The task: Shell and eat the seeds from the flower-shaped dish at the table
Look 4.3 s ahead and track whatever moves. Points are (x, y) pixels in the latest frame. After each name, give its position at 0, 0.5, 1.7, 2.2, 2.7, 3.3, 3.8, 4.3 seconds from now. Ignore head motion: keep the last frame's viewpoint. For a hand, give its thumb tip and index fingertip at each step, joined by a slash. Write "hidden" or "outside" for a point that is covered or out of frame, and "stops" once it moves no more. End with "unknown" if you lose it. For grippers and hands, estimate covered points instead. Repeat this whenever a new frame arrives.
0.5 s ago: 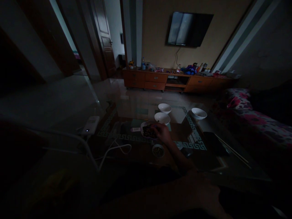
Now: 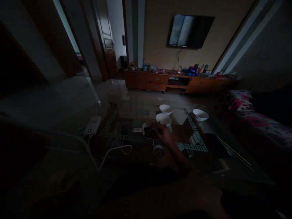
thin metal tweezers: (152, 127) (152, 127) (159, 123) (151, 127) stops
left hand: outside/(222, 203) outside/(221, 205) outside/(209, 207) outside/(221, 201) outside/(222, 202) outside/(217, 203) outside/(220, 201) unknown
right hand: (153, 128)/(152, 128) (154, 128)/(152, 129) (160, 123)/(158, 123) (153, 127)/(152, 127) stops

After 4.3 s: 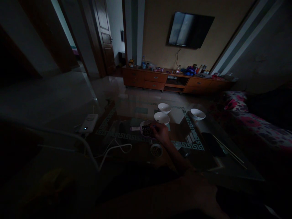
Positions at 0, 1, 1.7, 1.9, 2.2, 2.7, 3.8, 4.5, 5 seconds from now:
thin metal tweezers: (150, 126) (166, 118) (155, 124) (151, 125) (152, 125) (158, 122) (153, 124) (166, 118) (153, 124)
right hand: (151, 126)/(150, 126) (169, 118)/(167, 119) (155, 124)/(154, 124) (152, 126)/(151, 126) (153, 126)/(151, 125) (160, 121)/(158, 122) (153, 126)/(152, 126) (170, 119)/(168, 120) (154, 125)/(152, 125)

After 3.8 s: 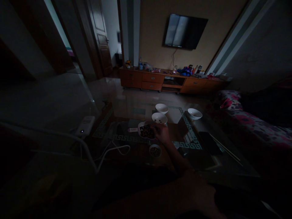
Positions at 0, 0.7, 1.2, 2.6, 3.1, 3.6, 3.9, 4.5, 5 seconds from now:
thin metal tweezers: (151, 125) (164, 119) (151, 124) (153, 124) (151, 125) (163, 119) (155, 124) (152, 125) (164, 119)
left hand: outside/(211, 200) outside/(206, 204) (222, 214)/(212, 197) outside/(205, 202) outside/(210, 198) outside/(211, 202) (223, 218)/(212, 200) (223, 218)/(212, 201) outside/(204, 205)
right hand: (151, 127)/(150, 126) (168, 119)/(166, 120) (151, 126)/(150, 126) (154, 125)/(153, 125) (152, 126)/(152, 125) (167, 119)/(165, 120) (156, 125)/(155, 125) (152, 127)/(151, 127) (167, 119)/(166, 120)

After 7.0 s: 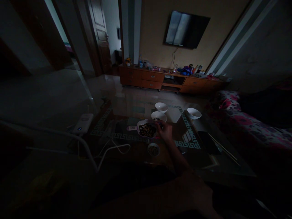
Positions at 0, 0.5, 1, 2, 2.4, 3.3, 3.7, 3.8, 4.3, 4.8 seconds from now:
thin metal tweezers: (156, 122) (156, 123) (155, 123) (154, 123) (163, 118) (150, 126) (149, 125) (149, 125) (152, 125) (149, 125)
right hand: (156, 123)/(155, 123) (157, 122)/(157, 123) (155, 123)/(155, 123) (155, 124)/(155, 124) (168, 118)/(166, 118) (152, 127)/(149, 125) (151, 128)/(149, 128) (151, 128)/(149, 128) (154, 126)/(151, 125) (152, 127)/(149, 128)

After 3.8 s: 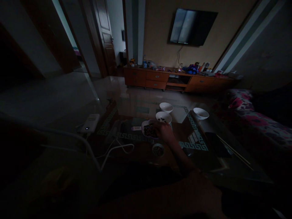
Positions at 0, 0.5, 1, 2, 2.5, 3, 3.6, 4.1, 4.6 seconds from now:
thin metal tweezers: (154, 125) (156, 125) (154, 125) (154, 124) (153, 124) (154, 124) (154, 124) (154, 124) (169, 119)
right hand: (155, 128)/(153, 128) (159, 126)/(156, 125) (156, 128)/(153, 128) (156, 127)/(153, 126) (155, 126)/(152, 125) (155, 126)/(152, 126) (155, 126)/(153, 125) (156, 127)/(153, 127) (174, 121)/(172, 120)

